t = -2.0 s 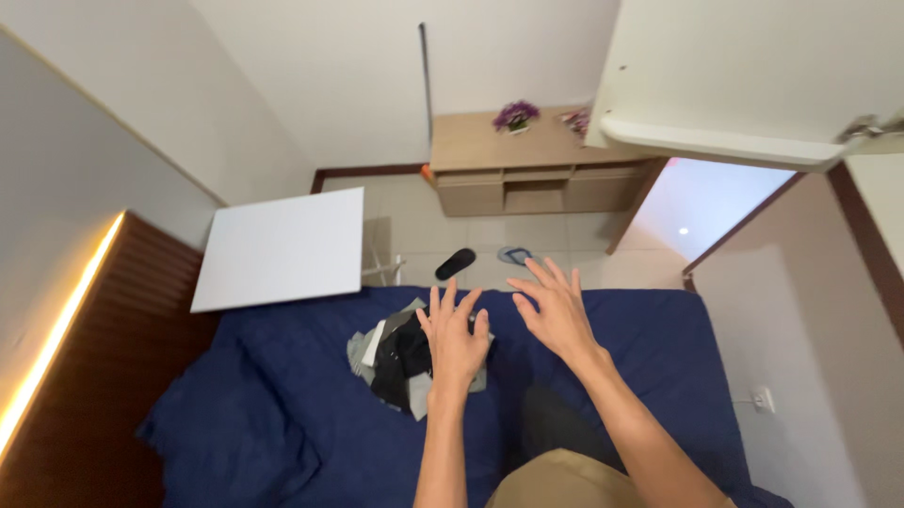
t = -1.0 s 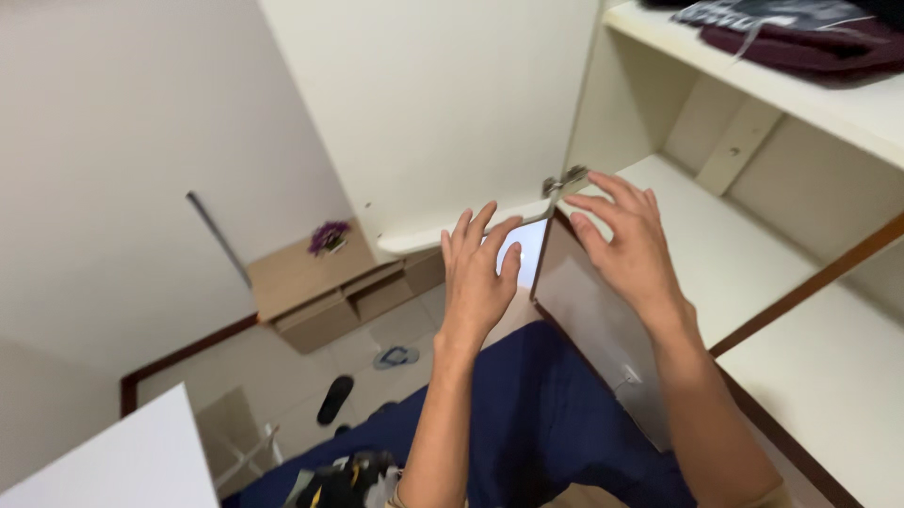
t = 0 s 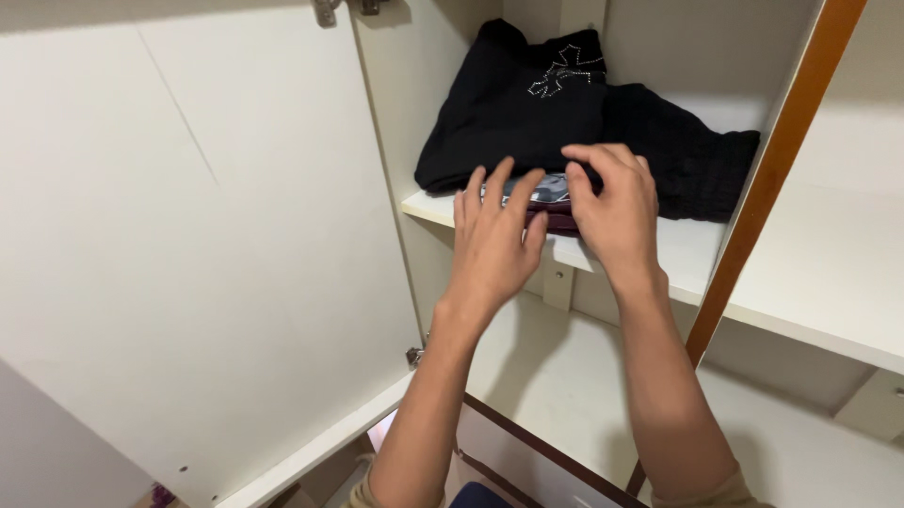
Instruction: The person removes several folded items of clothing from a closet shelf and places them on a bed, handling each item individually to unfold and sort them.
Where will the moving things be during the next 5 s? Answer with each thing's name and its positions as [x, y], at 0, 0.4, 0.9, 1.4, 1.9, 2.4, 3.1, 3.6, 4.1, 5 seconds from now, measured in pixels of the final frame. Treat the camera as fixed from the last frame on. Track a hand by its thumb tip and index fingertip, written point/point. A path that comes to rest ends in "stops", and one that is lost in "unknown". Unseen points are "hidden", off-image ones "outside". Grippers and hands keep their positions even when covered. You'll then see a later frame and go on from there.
maroon striped shirt: [551, 205] [551, 205] [551, 205] [551, 205] [551, 205] [551, 205] [551, 205] [555, 205] [570, 225] [568, 254]
black sweatpants with rhinestone crosses: [579, 120] [579, 120] [579, 120] [576, 124] [573, 130] [554, 146] [565, 140] [572, 136] [574, 146] [595, 170]
left hand: [541, 221]/[537, 173] [547, 150]/[532, 119] [555, 181]/[517, 127] [497, 163]/[498, 127] [471, 202]/[485, 148] [485, 231]/[492, 171] [516, 175]/[510, 129] [510, 147]/[499, 101] [522, 173]/[516, 120] [647, 254]/[599, 204]
right hand: [571, 166]/[568, 147] [554, 160]/[582, 112] [571, 173]/[574, 126] [575, 157]/[583, 111] [545, 130]/[581, 122] [534, 156]/[561, 128] [532, 252]/[546, 193] [602, 180]/[604, 172] [629, 211]/[627, 197] [659, 247]/[662, 205]

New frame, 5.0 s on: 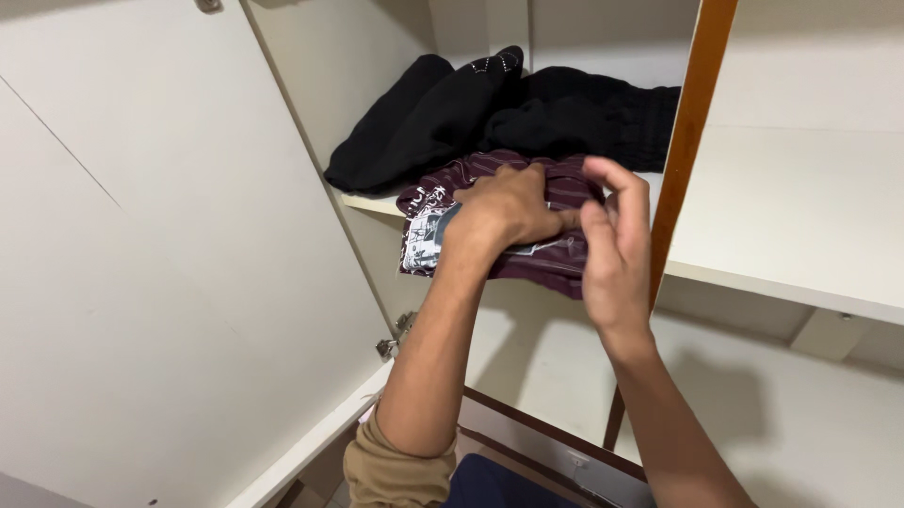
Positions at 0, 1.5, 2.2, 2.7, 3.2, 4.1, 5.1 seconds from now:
maroon striped shirt: [511, 226] [285, 350] outside outside outside outside outside
left hand: [588, 216]/[539, 169] [216, 376]/[241, 345] outside/[245, 505] outside outside outside outside
right hand: [591, 210]/[591, 165] [445, 372]/[432, 348] outside outside outside outside outside

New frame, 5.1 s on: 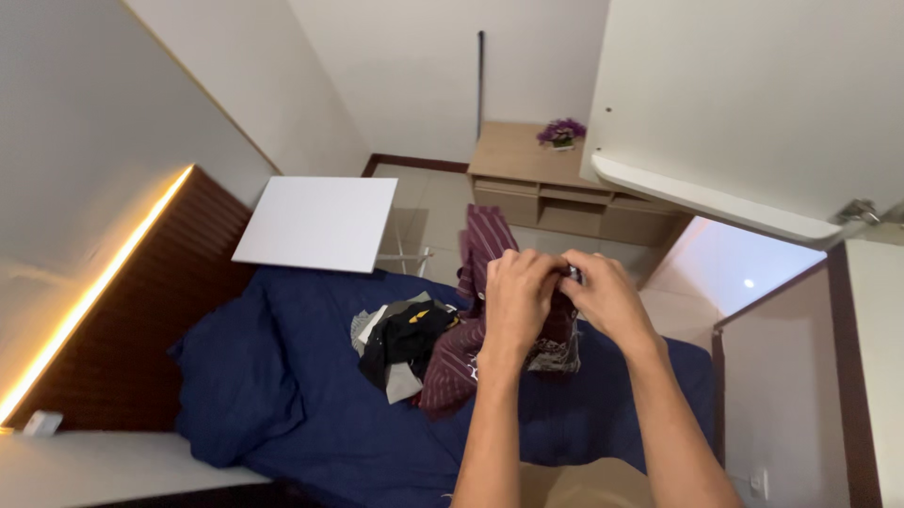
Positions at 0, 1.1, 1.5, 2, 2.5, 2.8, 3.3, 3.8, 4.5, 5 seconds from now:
maroon striped shirt: [487, 322] [555, 335] [488, 370] [431, 387] [419, 387] [394, 405] [407, 390] [399, 399] [367, 348] [356, 299]
left hand: [556, 278]/[562, 258] [493, 302]/[480, 304] [477, 342]/[472, 333] [383, 396]/[364, 374] [320, 404]/[304, 392] [329, 418]/[310, 403] [340, 441]/[334, 433] [272, 438]/[271, 434] [245, 368]/[239, 366] [229, 295]/[227, 296]
right hand: [564, 283]/[562, 258] [606, 304]/[580, 291] [484, 345]/[460, 313] [392, 361]/[384, 353] [388, 369]/[367, 341] [354, 399]/[348, 384] [342, 387]/[333, 374] [403, 344]/[400, 329] [377, 282]/[370, 276] [345, 216]/[337, 209]

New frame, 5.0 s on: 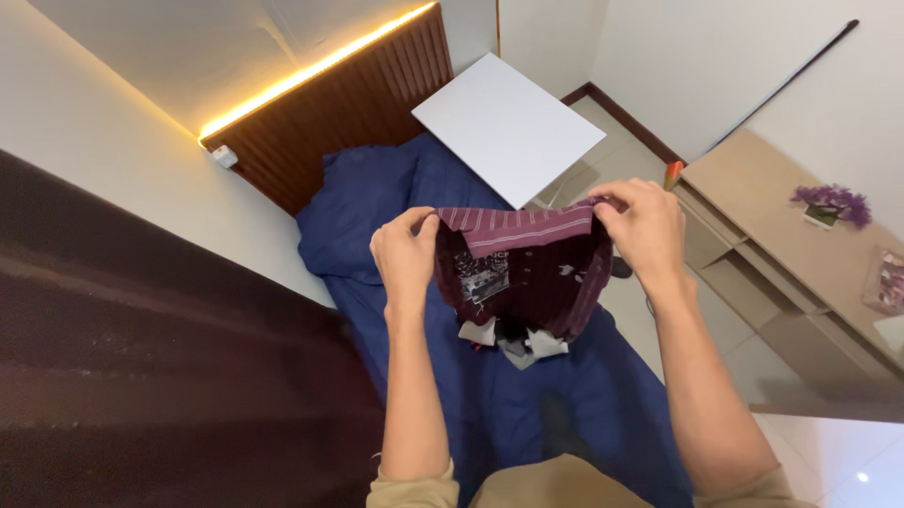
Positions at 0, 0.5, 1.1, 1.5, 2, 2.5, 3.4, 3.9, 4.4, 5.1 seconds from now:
maroon striped shirt: [520, 265] [522, 271] [518, 279] stops
left hand: [433, 212]/[430, 208] [464, 226]/[459, 223] [475, 269]/[471, 263] [489, 295]/[476, 287] [490, 316]/[479, 299] [506, 302]/[497, 282] [526, 307]/[527, 278] [573, 335]/[582, 301] [738, 409]/[774, 374] outside
right hand: [598, 207]/[595, 193] [586, 213]/[579, 208] [567, 254]/[560, 249] [554, 287]/[546, 277] [552, 305]/[542, 292] [554, 286]/[548, 270] [548, 296]/[552, 272] [601, 332]/[617, 302] [809, 441]/[855, 410] unknown

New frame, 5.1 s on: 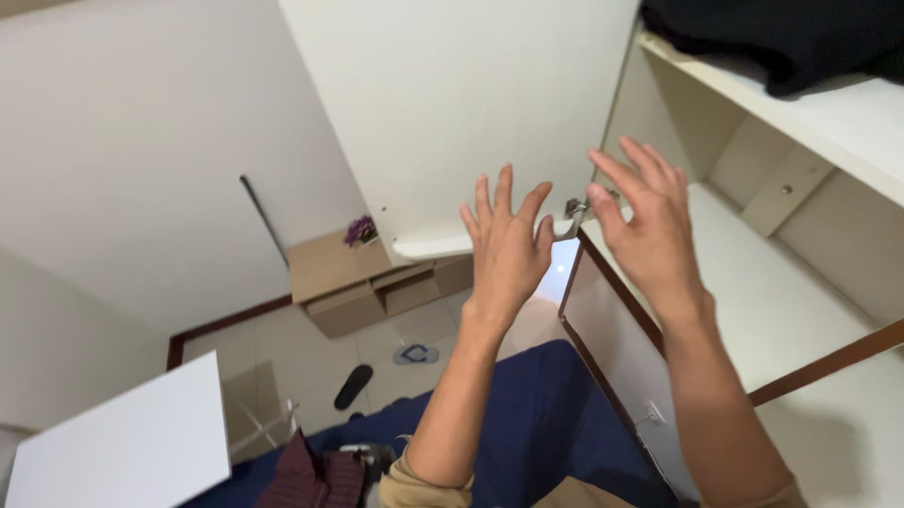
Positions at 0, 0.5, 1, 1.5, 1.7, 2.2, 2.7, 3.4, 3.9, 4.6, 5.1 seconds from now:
black sweatpants with rhinestone crosses: [777, 35] [777, 35] [777, 35] outside outside outside outside outside outside outside outside
left hand: [547, 222]/[548, 184] [693, 120]/[714, 50] [763, 64]/outside [744, 65]/[773, 10] [734, 64]/[767, 13] [679, 100]/[715, 46] [658, 136]/[672, 86] [748, 143]/[745, 51] [771, 147]/[760, 66] [805, 165]/[841, 57] [715, 147]/[747, 75]
right hand: [592, 191]/[593, 152] [785, 78]/[810, 27] [814, 64]/outside [805, 62]/[880, 1] [798, 70]/[871, 6] [848, 33]/outside [827, 51]/outside [829, 108]/[847, 58] [839, 118]/[831, 106] [829, 145]/[811, 140] [839, 196]/[895, 187]

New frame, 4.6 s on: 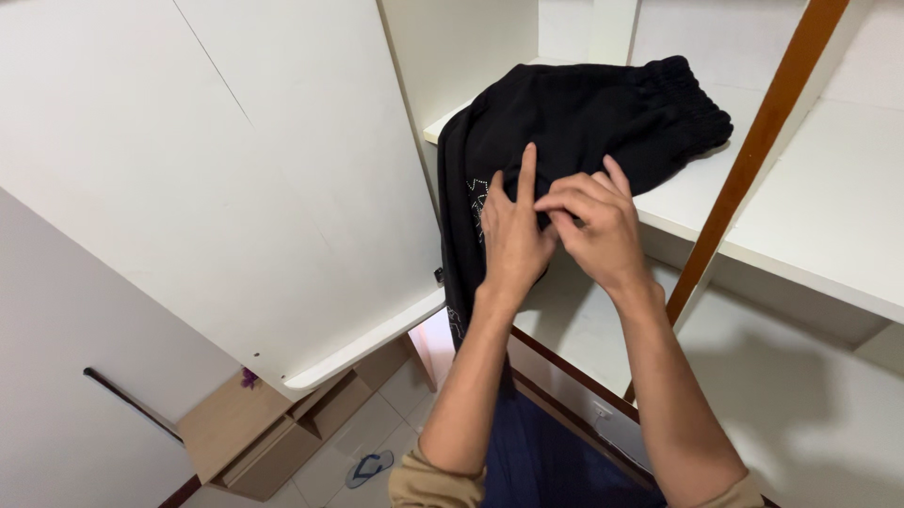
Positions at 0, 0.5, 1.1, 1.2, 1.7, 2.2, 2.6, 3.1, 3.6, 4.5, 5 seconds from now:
black sweatpants with rhinestone crosses: [551, 148] [533, 192] [470, 289] [459, 321] [410, 458] outside outside outside outside outside outside
left hand: [552, 221]/[529, 152] [486, 232]/[478, 181] [458, 347]/[429, 303] [468, 377]/[423, 324] [349, 411]/[292, 375] outside outside outside outside outside outside
right hand: [552, 209]/[540, 211] [574, 243]/[604, 223] [492, 267]/[508, 217] [470, 296]/[477, 245] [442, 388]/[421, 364] [398, 428]/[376, 408] [353, 436]/[348, 379] outside/[245, 481] outside outside outside

